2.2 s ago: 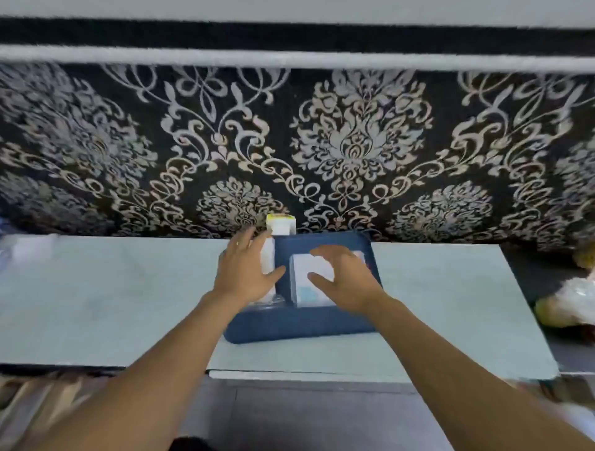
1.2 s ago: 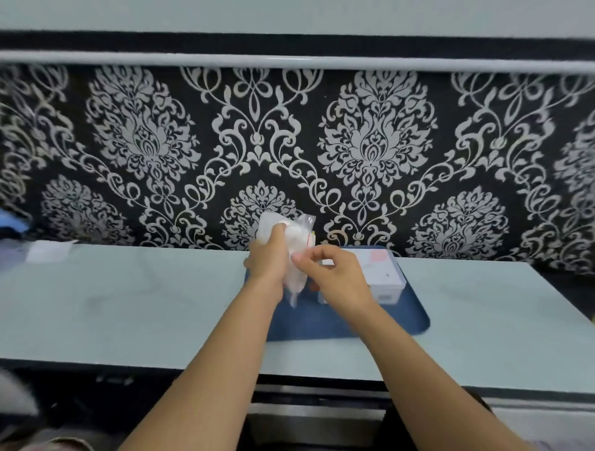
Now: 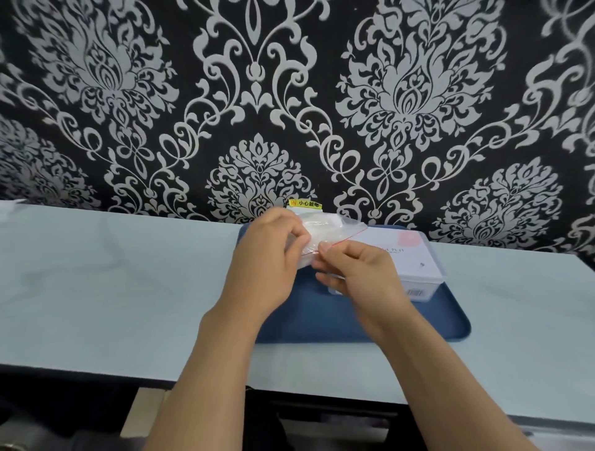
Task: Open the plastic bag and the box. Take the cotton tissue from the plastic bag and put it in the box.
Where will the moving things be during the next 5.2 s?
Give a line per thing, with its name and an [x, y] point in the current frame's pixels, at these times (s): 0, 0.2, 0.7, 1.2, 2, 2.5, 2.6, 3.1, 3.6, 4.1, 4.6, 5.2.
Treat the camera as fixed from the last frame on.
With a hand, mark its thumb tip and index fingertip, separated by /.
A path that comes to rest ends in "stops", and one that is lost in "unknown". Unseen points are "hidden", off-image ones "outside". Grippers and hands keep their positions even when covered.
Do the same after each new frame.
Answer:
clear plastic bag of cotton tissues: [316, 234] [307, 240] [294, 248] [291, 258] [279, 261] [282, 253] [278, 256] [287, 250] [283, 247] [279, 245] [282, 242] [281, 247]
clear plastic box with hinged lid: [392, 261] [392, 261] [392, 261] [381, 266] [397, 277] [386, 284] stops
stack of white cotton tissues: hidden hidden hidden hidden hidden hidden hidden hidden [288, 276] [286, 284] [283, 280] [337, 252]
left hand: [304, 235]/[306, 240] [275, 215]/[282, 223] [295, 244]/[276, 213] [287, 298]/[282, 243] [375, 292]/[357, 276] [258, 267]/[262, 209] [258, 296]/[252, 235] [276, 273]/[275, 253] [264, 260]/[271, 242] [262, 262]/[267, 245] [259, 257]/[265, 242] [331, 218]/[346, 226]
right hand: [319, 245]/[316, 258] [313, 269]/[310, 278] [299, 295]/[293, 297] [380, 285]/[374, 238] [434, 174]/[439, 171] [281, 298]/[283, 308] [254, 335]/[257, 337] [292, 275]/[292, 250] [281, 281]/[287, 266] [276, 301]/[281, 284] [274, 287]/[278, 262] [341, 260]/[324, 238]

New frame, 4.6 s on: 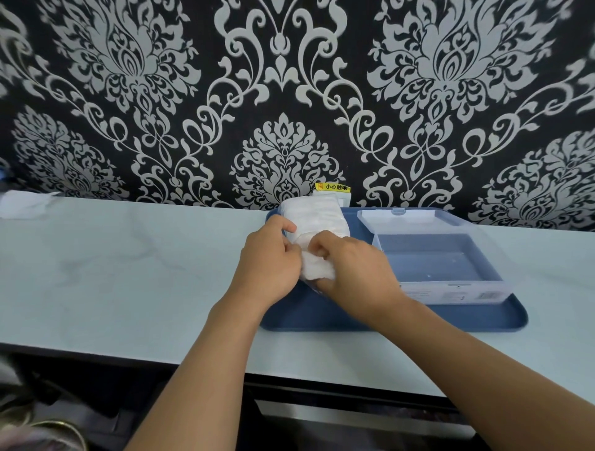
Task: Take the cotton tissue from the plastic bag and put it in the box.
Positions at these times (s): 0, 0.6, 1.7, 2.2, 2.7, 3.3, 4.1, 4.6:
stack of white cotton tissues: [317, 265] [383, 232] [382, 259] [387, 254] [389, 253] [399, 261] [414, 234] [434, 225]
left hand: [290, 242]/[295, 226] [374, 194]/[391, 203] [405, 224]/[410, 240] [391, 206]/[410, 229] [390, 201]/[419, 236] [411, 208]/[441, 243] [411, 235]/[399, 227] [428, 230]/[433, 217]
right hand: [308, 272]/[310, 246] [383, 241]/[365, 218] [371, 293]/[364, 216] [392, 236]/[388, 218] [401, 237]/[397, 224] [403, 244]/[394, 191] [425, 224]/[411, 213] [430, 227]/[415, 217]

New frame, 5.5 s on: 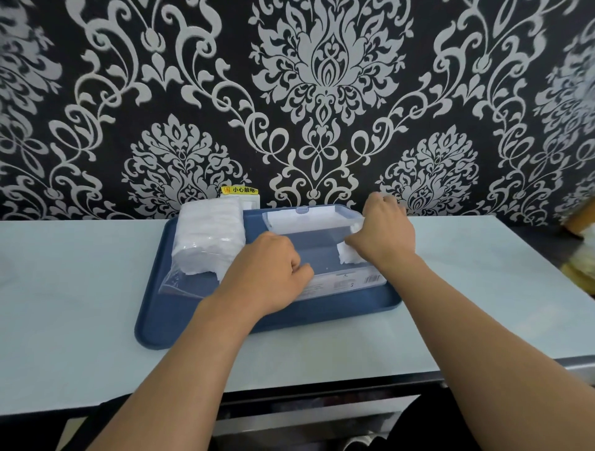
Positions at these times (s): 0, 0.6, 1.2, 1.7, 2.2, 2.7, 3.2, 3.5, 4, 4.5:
clear plastic bag of cotton tissues: [207, 244] [207, 244] [208, 238] [215, 228] [213, 225] [215, 226] [212, 238] stops
stack of white cotton tissues: hidden hidden hidden hidden [229, 246] [235, 244] [285, 218] [289, 226] [289, 229] [285, 223]
left hand: [302, 263]/[274, 281] [301, 266]/[277, 284] [197, 269]/[188, 229] [183, 234]/[192, 215] [207, 253]/[208, 223] [207, 255]/[199, 222] [264, 193]/[275, 192] [274, 195]/[297, 205] [293, 210]/[299, 209] [286, 213]/[293, 204]
right hand: [350, 239]/[368, 215] [345, 251]/[345, 262] [221, 281]/[216, 275] [228, 243]/[243, 222] [250, 255]/[249, 241] [233, 247]/[242, 240] [275, 226]/[269, 190] [282, 242]/[282, 179] [297, 177]/[270, 182] [296, 220]/[302, 203]

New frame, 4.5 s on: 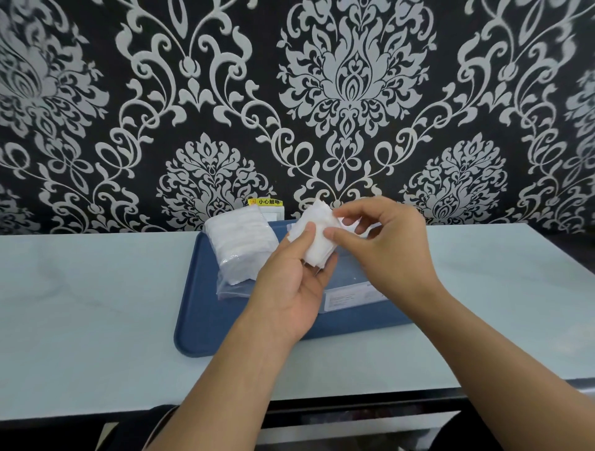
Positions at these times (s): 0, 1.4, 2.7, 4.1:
stack of white cotton tissues: [316, 234] [328, 246] [379, 253] [369, 263]
left hand: [317, 224]/[323, 215] [326, 247]/[325, 222] [356, 269]/[363, 267] [203, 266]/[219, 239]
right hand: [327, 232]/[333, 215] [335, 219]/[336, 188] [381, 219]/[385, 228] [231, 271]/[228, 249]

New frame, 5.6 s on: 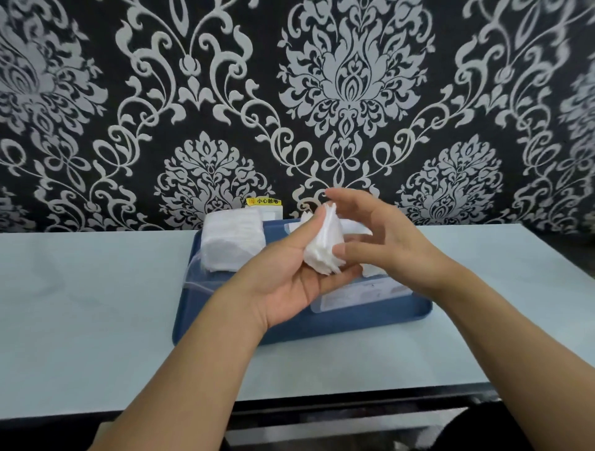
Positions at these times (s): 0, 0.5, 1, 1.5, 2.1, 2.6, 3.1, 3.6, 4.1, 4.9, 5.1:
stack of white cotton tissues: [324, 242] [341, 237] [337, 238] [335, 237] [337, 240] [346, 242] [355, 224] [349, 257] [360, 261] [362, 256] [364, 272]
left hand: [329, 211]/[351, 226] [329, 205]/[359, 222] [324, 209]/[356, 224] [322, 212]/[354, 226] [343, 205]/[359, 222] [343, 259]/[356, 241] [338, 226]/[335, 233] [328, 258]/[337, 253] [337, 269]/[346, 275] [344, 266]/[356, 272] [346, 268]/[350, 279]
right hand: [335, 250]/[325, 198] [330, 256]/[329, 207] [326, 264]/[326, 218] [328, 254]/[329, 213] [323, 271]/[320, 205] [352, 233]/[332, 209] [351, 220]/[357, 227] [352, 242]/[367, 231] [355, 241]/[377, 234] [372, 253]/[367, 265] [363, 255]/[359, 270]

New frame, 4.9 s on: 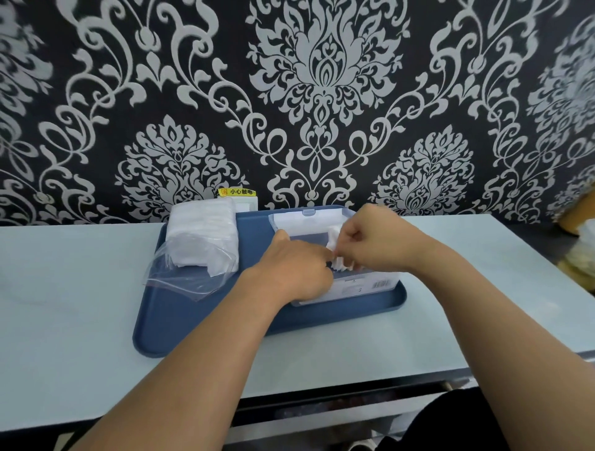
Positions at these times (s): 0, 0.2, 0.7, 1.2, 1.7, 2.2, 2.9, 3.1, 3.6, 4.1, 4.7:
clear plastic bag of cotton tissues: [201, 242] [201, 242] [199, 232] [208, 234] [208, 238] [209, 237] [209, 238] [209, 236] [209, 231] [193, 238] [193, 238]
stack of white cotton tissues: [337, 247] [338, 264] [330, 253] stops
stack of white cotton tissues: hidden hidden hidden hidden hidden [220, 254] [227, 260] [225, 258] [223, 262] [291, 231] [309, 223]
left hand: [319, 258]/[332, 264] [321, 260]/[326, 272] [193, 246]/[191, 195] [182, 245]/[181, 220] [176, 244]/[179, 223] [208, 260]/[193, 217] [216, 253]/[192, 215] [220, 260]/[195, 223] [197, 258]/[195, 215] [303, 210]/[290, 185] [296, 206]/[314, 217]
right hand: [347, 244]/[342, 256] [338, 246]/[334, 262] [220, 276]/[201, 291] [231, 255]/[219, 246] [232, 261]/[219, 230] [196, 276]/[213, 245] [233, 257]/[225, 239] [233, 262]/[225, 248] [230, 266]/[221, 254] [300, 247]/[289, 236] [298, 243]/[299, 201]

